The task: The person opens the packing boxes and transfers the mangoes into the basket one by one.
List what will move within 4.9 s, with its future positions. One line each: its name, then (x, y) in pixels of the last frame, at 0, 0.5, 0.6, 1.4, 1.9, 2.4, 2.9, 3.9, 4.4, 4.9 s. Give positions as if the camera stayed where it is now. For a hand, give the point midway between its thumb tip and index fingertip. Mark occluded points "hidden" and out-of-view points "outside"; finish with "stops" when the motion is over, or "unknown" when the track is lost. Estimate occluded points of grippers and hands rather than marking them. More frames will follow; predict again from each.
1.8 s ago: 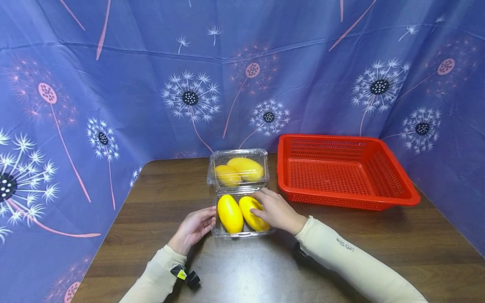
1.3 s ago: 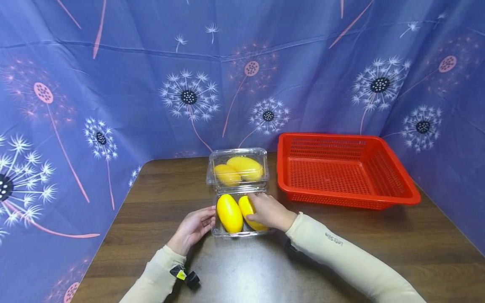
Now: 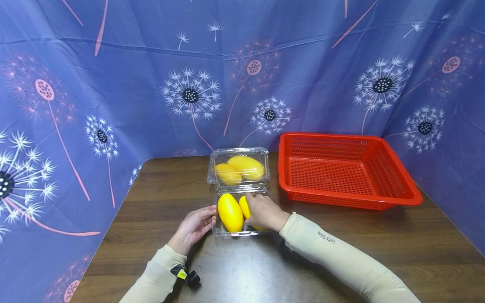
yellow mango: (253, 213) (252, 212) (252, 211) (253, 205) (253, 201) (259, 193) (267, 179) (288, 156) (300, 144) (307, 142)
right hand: (250, 215) (251, 212) (251, 211) (249, 201) (249, 197) (254, 189) (264, 175) (286, 150) (298, 138) (305, 137)

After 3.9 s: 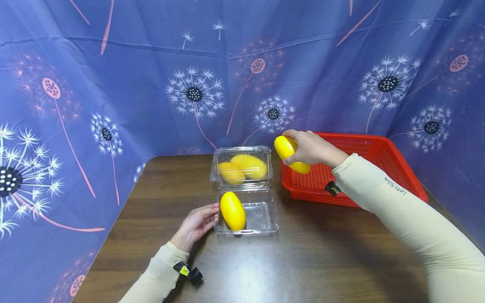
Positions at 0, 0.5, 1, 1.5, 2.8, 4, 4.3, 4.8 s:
yellow mango: (292, 155) (304, 143) (311, 141) (311, 148) (306, 159) stops
right hand: (289, 149) (301, 137) (309, 136) (309, 144) (304, 158) (310, 160) stops

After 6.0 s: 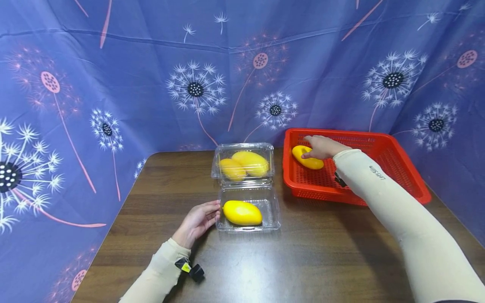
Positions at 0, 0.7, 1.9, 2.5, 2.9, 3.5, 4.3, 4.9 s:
right hand: (308, 148) (303, 143) (276, 153) (262, 164) (255, 172) (244, 188) (240, 209) (237, 213)

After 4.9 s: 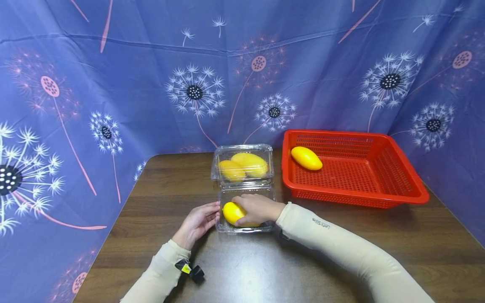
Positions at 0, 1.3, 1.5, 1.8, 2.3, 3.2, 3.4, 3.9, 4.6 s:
yellow mango: (242, 215) (242, 213) (243, 211) (243, 208) (246, 197) (266, 170) (271, 166) (284, 155) (300, 143)
right hand: (237, 215) (236, 213) (237, 211) (237, 207) (240, 196) (261, 168) (266, 163) (280, 151) (297, 137)

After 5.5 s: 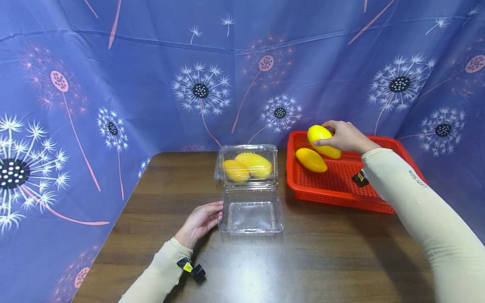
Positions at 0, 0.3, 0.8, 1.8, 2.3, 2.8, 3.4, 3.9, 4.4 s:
yellow mango: (324, 141) (329, 144) (333, 148) (338, 161) (340, 167) stops
right hand: (323, 134) (329, 136) (333, 142) (338, 157) (339, 162) (340, 161) (341, 157) (333, 152) (326, 147)

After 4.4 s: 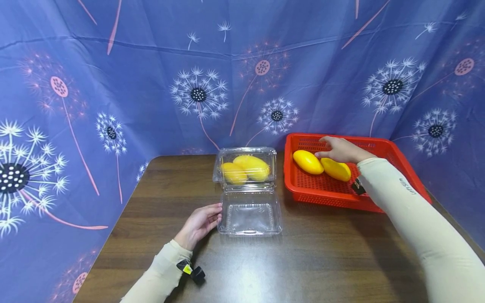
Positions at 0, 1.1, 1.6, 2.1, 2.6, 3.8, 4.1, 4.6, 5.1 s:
clear plastic clamshell box: (249, 198) (249, 198) (249, 198) (249, 198) (249, 198) (243, 198) (232, 196) (211, 195) (194, 194)
left hand: (225, 209) (226, 209) (225, 209) (226, 209) (226, 209) (218, 209) (208, 207) (188, 205) (172, 206)
right hand: (322, 149) (300, 164) (293, 180) (284, 201) (286, 209) (275, 213) (263, 211) (241, 208) (222, 206)

